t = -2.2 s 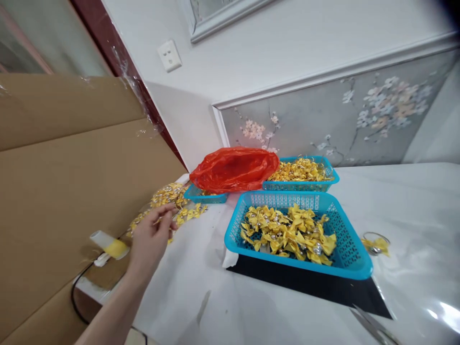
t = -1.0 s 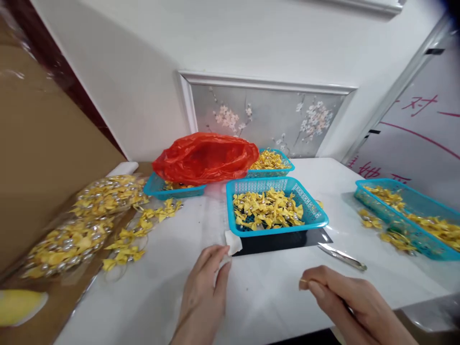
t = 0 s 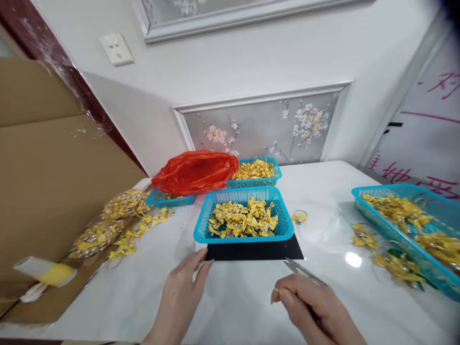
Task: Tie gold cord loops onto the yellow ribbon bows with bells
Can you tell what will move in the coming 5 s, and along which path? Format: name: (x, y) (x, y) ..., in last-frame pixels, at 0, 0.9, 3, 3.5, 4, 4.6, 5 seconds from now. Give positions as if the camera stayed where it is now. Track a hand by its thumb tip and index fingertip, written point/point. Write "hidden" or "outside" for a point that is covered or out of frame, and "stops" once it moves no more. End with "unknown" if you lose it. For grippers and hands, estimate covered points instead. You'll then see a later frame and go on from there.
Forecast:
needle with yellow thread: (274, 289) (249, 256) hidden (241, 258) (257, 248) (271, 250) (279, 250)
right hand: (279, 288)/(271, 306) (251, 258)/(246, 273) (241, 251)/(245, 255) (242, 247)/(242, 257) (257, 246)/(256, 259) (267, 251)/(266, 266) (267, 265)/(266, 286)

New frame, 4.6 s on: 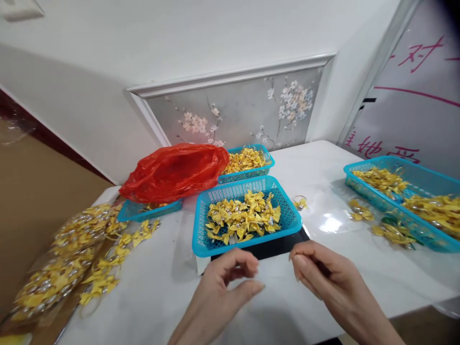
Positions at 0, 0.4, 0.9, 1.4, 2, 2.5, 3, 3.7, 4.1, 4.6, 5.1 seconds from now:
yellow ribbon bow with bell and gold loop: hidden (220, 218) (239, 219) (271, 307) outside outside outside hidden hidden outside hidden
needle with yellow thread: (293, 254) (302, 253) (314, 251) hidden hidden outside hidden hidden hidden hidden hidden
left hand: (258, 279)/(254, 272) (225, 208)/(223, 209) (231, 203)/(231, 211) (239, 289)/(237, 303) outside unknown
right hand: (291, 257)/(291, 273) (298, 277)/(296, 297) (314, 256)/(299, 249) (287, 277)/(275, 290) outside outside outside unknown

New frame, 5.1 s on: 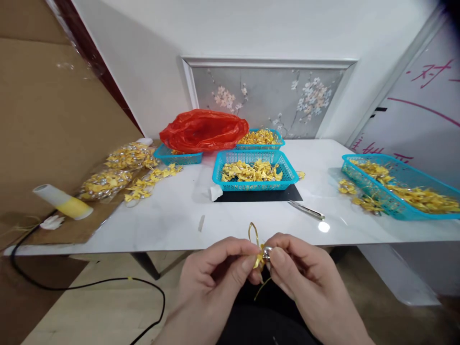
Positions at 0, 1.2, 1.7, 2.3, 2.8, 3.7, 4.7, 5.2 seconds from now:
yellow ribbon bow with bell and gold loop: (262, 256) (256, 255) (252, 255) (242, 241) (246, 251) (222, 242) (256, 261) (255, 263)
left hand: (256, 253)/(264, 263) (242, 256)/(251, 257) (258, 262)/(250, 248) (249, 253)/(237, 235) (241, 260)/(238, 241) (227, 244)/(213, 240) (256, 269)/(249, 256) (261, 276)/(256, 253)
right hand: (268, 249)/(261, 271) (268, 248)/(263, 256) (266, 245)/(266, 264) unknown

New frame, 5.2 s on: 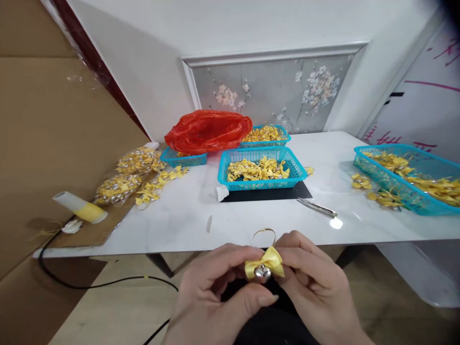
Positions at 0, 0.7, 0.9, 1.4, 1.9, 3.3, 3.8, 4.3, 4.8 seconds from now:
yellow ribbon bow with bell and gold loop: (264, 266) (264, 253) (266, 253) (268, 254) (268, 253) (266, 254) (264, 254) (259, 249) (262, 259)
needle with yellow thread: hidden hidden hidden hidden hidden hidden (267, 258) (277, 281) (273, 275)
left hand: (271, 279)/(264, 257) (256, 245)/(262, 251) (258, 244)/(264, 254) (261, 247)/(268, 256) (262, 247)/(266, 254) (270, 265)/(267, 256) (267, 262)/(270, 253) (251, 249)/(262, 253) (261, 270)/(266, 259)
right hand: (274, 263)/(259, 267) (278, 261)/(263, 264) (278, 259)/(262, 260) (277, 256)/(265, 265) (279, 258)/(269, 268) (288, 261)/(276, 250) (278, 260)/(264, 270) (345, 337)/(309, 344) unknown

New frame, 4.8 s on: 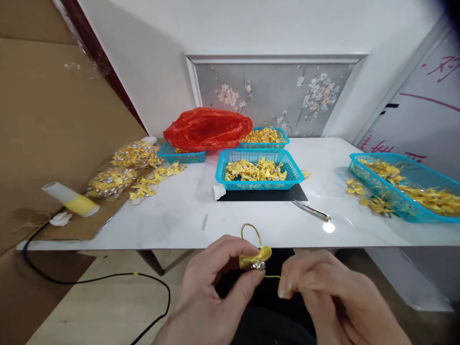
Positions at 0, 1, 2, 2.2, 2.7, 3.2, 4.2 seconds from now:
yellow ribbon bow with bell and gold loop: (257, 259) (255, 255) (256, 253) (257, 253) (266, 258) (265, 263) (265, 271)
needle with yellow thread: (268, 274) (261, 265) (263, 261) (264, 260) (269, 277) (274, 295) (267, 252)
left hand: (255, 269)/(261, 258) (255, 261)/(256, 243) (256, 261)/(256, 256) (254, 261)/(259, 257) (257, 267)/(269, 268) (273, 273)/(257, 254) (273, 277)/(266, 252)

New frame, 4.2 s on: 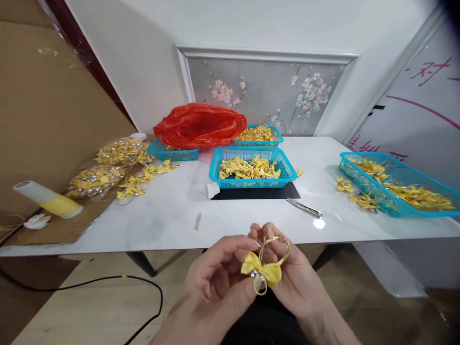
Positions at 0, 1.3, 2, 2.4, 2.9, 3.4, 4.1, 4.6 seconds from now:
yellow ribbon bow with bell and gold loop: (260, 271) (263, 278) (256, 262) (251, 259) (254, 271) (246, 251) (247, 254) (317, 311)
needle with yellow thread: (262, 251) (267, 250) (277, 225) (276, 234) (254, 250) hidden hidden hidden
left hand: (268, 277)/(261, 252) (266, 284)/(265, 275) (262, 274)/(254, 252) (257, 270)/(249, 249) (253, 274)/(251, 230) (237, 249)/(243, 230) (238, 271)/(228, 222) (250, 301)/(241, 259)
right hand: (267, 237)/(270, 238) (280, 218)/(288, 220) (275, 225)/(276, 219) (277, 239)/(281, 232) (258, 251)/(247, 242) (259, 243)/(249, 257) (271, 243)/(259, 260) (339, 292)/(325, 286)

